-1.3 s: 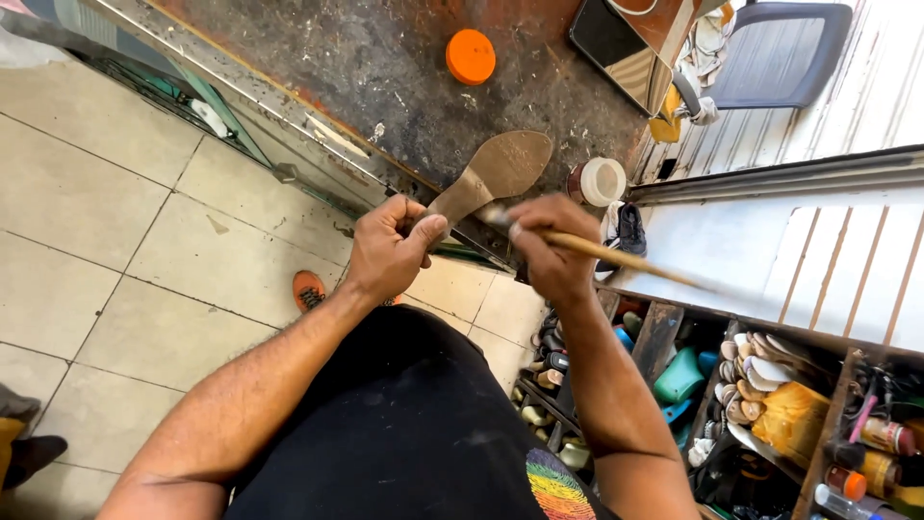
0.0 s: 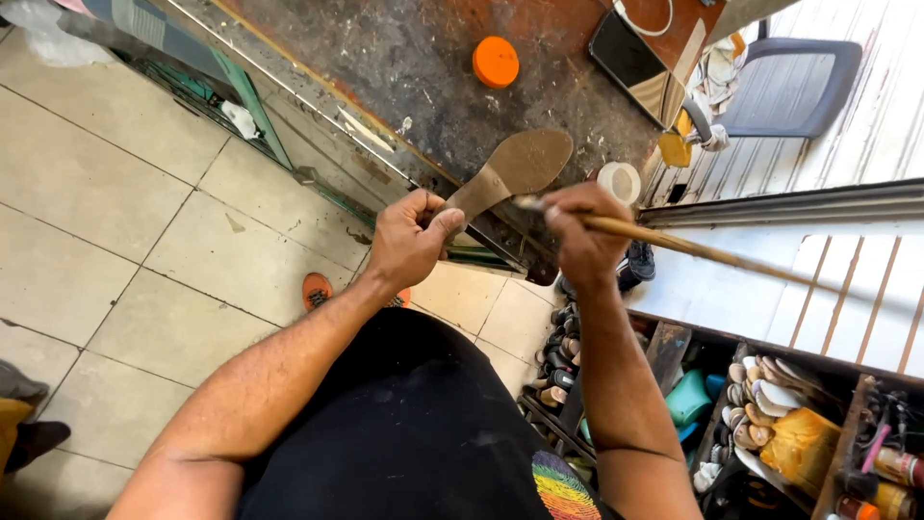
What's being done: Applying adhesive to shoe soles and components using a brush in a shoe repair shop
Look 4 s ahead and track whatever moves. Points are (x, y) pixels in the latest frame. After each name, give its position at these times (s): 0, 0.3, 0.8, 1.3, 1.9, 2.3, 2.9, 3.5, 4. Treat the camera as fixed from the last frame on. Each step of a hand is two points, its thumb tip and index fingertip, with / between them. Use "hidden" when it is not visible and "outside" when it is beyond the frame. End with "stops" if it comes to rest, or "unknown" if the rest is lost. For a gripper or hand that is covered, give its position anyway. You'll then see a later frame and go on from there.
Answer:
brown shoe sole: (502, 175) (501, 175) (494, 179) (504, 170) (525, 162) (526, 166) (504, 177) (498, 170) (484, 183)
long wooden-handled brush: (667, 241) (663, 261) (618, 147) (811, 248) (790, 182) (769, 210) (674, 166) (664, 152) (658, 156)
left hand: (460, 213)/(455, 220) (461, 215)/(456, 220) (460, 216)/(456, 220) (466, 208)/(445, 205) (479, 213)/(463, 190) (481, 211)/(470, 179) (462, 214)/(456, 180) (456, 204)/(452, 176) (457, 201)/(453, 175)
right hand: (548, 207)/(556, 212) (552, 207)/(557, 215) (521, 132)/(532, 135) (668, 199)/(687, 209) (668, 172)/(679, 174) (700, 176)/(713, 194) (523, 168)/(539, 160) (517, 164)/(539, 162) (498, 154)/(519, 150)

